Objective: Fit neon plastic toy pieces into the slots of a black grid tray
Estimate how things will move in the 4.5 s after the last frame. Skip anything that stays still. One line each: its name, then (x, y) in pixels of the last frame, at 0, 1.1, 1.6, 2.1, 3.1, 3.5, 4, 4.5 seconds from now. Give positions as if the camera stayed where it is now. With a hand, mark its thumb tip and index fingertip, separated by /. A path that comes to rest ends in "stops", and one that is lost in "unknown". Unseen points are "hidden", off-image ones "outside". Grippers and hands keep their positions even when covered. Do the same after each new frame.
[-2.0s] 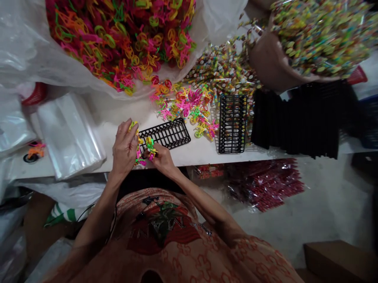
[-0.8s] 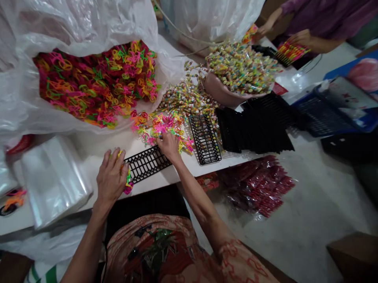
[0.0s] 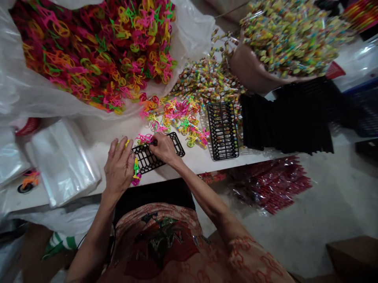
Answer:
pink toy bicycle: (145, 140) (134, 159) (134, 159) hidden hidden hidden hidden hidden
pink and green toy bicycle: hidden hidden (153, 131) (157, 149) (149, 157) (150, 157) (150, 161) (140, 164)
left hand: (133, 154)/(134, 140) (134, 155)/(137, 141) (118, 154)/(120, 136) (133, 150)/(132, 138) (130, 150)/(135, 138) (131, 150)/(135, 138) (130, 150)/(135, 138) (136, 152)/(136, 138)
right hand: (152, 145)/(151, 143) (150, 136)/(143, 134) (159, 137)/(155, 135) (151, 157)/(158, 160) (148, 162)/(151, 163) (148, 160)/(152, 162) (141, 166)/(141, 168) (143, 169)/(138, 169)

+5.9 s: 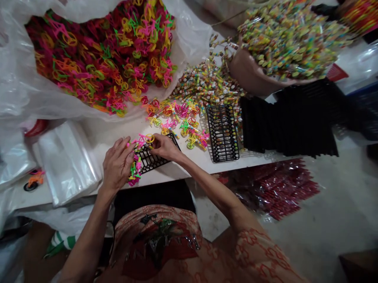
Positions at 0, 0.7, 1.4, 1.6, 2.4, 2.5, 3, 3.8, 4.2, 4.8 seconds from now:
pink and yellow toy bicycle: (144, 142) (140, 148) (140, 145) (140, 145) (140, 148) (139, 151) hidden hidden hidden hidden
pink and orange toy bicycle: hidden hidden hidden hidden hidden hidden (169, 123) (145, 161) (143, 163) (137, 170)
left hand: (131, 153)/(137, 142) (131, 154)/(133, 137) (131, 154)/(134, 136) (131, 154)/(134, 136) (132, 154)/(135, 137) (135, 154)/(138, 139) (136, 156)/(141, 143) (137, 158)/(143, 149) (142, 160)/(143, 144) (135, 161)/(141, 151)
right hand: (151, 150)/(151, 147) (139, 150)/(139, 151) (138, 149)/(140, 151) (137, 147)/(140, 150) (138, 149)/(138, 151) (138, 150)/(135, 151) (172, 128)/(174, 128) (144, 165)/(144, 167) (141, 168)/(141, 168) (203, 145)/(199, 142)

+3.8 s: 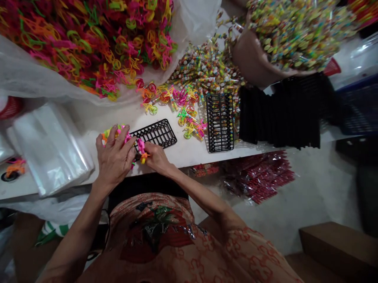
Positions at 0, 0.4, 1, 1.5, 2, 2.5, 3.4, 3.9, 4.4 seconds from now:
pink and orange toy bicycle: (142, 150) (140, 152) (133, 159) (133, 159) (133, 159) (133, 159) hidden hidden hidden
yellow toy bicycle: (190, 130) (190, 130) (190, 130) (189, 124) (194, 120) (148, 130) (136, 134) hidden hidden
pink, orange and lime toy bicycle: hidden hidden hidden hidden hidden hidden hidden (177, 116) (163, 124)
left hand: (134, 147)/(140, 137) (139, 149)/(140, 132) (132, 150)/(138, 139) (132, 140)/(135, 124) (132, 140)/(133, 127) (129, 139)/(132, 129) (130, 139)/(133, 125) (132, 140)/(138, 129) (132, 139)/(135, 130)
right hand: (140, 154)/(140, 156) (137, 157)/(137, 157) (202, 135)/(197, 132) (189, 134)/(190, 130) (186, 125)/(186, 123) (152, 139)/(155, 134) (136, 137)/(134, 139) (178, 119)/(176, 121) (161, 132)/(161, 132)

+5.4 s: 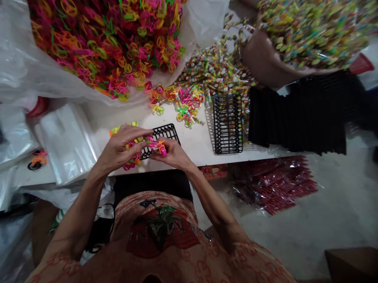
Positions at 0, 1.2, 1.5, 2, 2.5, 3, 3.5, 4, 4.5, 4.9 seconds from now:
green toy bicycle: hidden (185, 110) (168, 123) (154, 122) (143, 137) hidden hidden hidden hidden hidden
yellow and red toy bicycle: hidden hidden (158, 107) (158, 107) (158, 107) (158, 107) (161, 136) (146, 150) hidden hidden
pink toy bicycle with lime wheels: hidden hidden (193, 116) (193, 116) (193, 116) (193, 116) (193, 116) (193, 116) (193, 116) (166, 123)
left hand: (145, 140)/(151, 134) (145, 142)/(148, 132) (143, 143)/(149, 130) (144, 143)/(142, 119) (143, 143)/(148, 123) (143, 141)/(146, 125) stops
right hand: (148, 155)/(156, 154) (191, 116)/(190, 114) (173, 130)/(173, 126) (144, 130)/(151, 131) (146, 137)/(141, 135) (166, 103)/(160, 103) (158, 144)/(163, 140) (147, 153)/(147, 154) (199, 120)/(193, 121) (169, 135)/(170, 133)

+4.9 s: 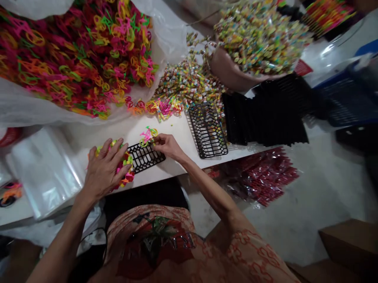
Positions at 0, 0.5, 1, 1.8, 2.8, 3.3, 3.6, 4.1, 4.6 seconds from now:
pink toy bicycle with lime wheels: (148, 136) (132, 145) hidden hidden hidden hidden hidden hidden hidden
magenta and yellow toy bicycle: hidden hidden hidden (147, 150) (132, 176) (132, 176) (132, 176) (132, 176) hidden
multicolored toy bicycle: hidden hidden hidden hidden hidden (168, 112) (156, 127) (138, 142) (131, 149)
right hand: (153, 147)/(153, 144) (131, 150)/(129, 150) (140, 142)/(136, 138) (138, 160)/(143, 156) (152, 148)/(151, 145) (169, 116)/(169, 120) (157, 139)/(156, 135) (136, 149)/(137, 148) (134, 150)/(129, 150)

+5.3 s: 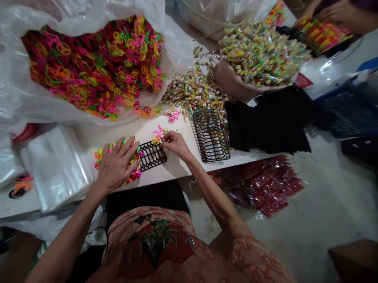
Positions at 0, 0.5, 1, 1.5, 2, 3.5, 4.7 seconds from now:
pink toy bicycle with yellow wheels: (159, 135) (162, 143) (150, 159) (148, 162) (148, 164) hidden hidden
bright pink toy bicycle: (174, 116) (174, 116) (174, 116) (174, 116) (174, 116) (174, 116) (165, 136)
left hand: (137, 159)/(140, 143) (138, 159)/(139, 144) (137, 158)/(140, 144) (128, 149)/(136, 136) (140, 157)/(143, 155) (145, 160)/(149, 154) (105, 136)/(114, 132)
right hand: (160, 143)/(161, 141) (154, 150)/(161, 148) (144, 165)/(145, 168) (147, 168)/(146, 170) (146, 168)/(144, 169) (143, 170)/(139, 169) (168, 142)/(168, 141)

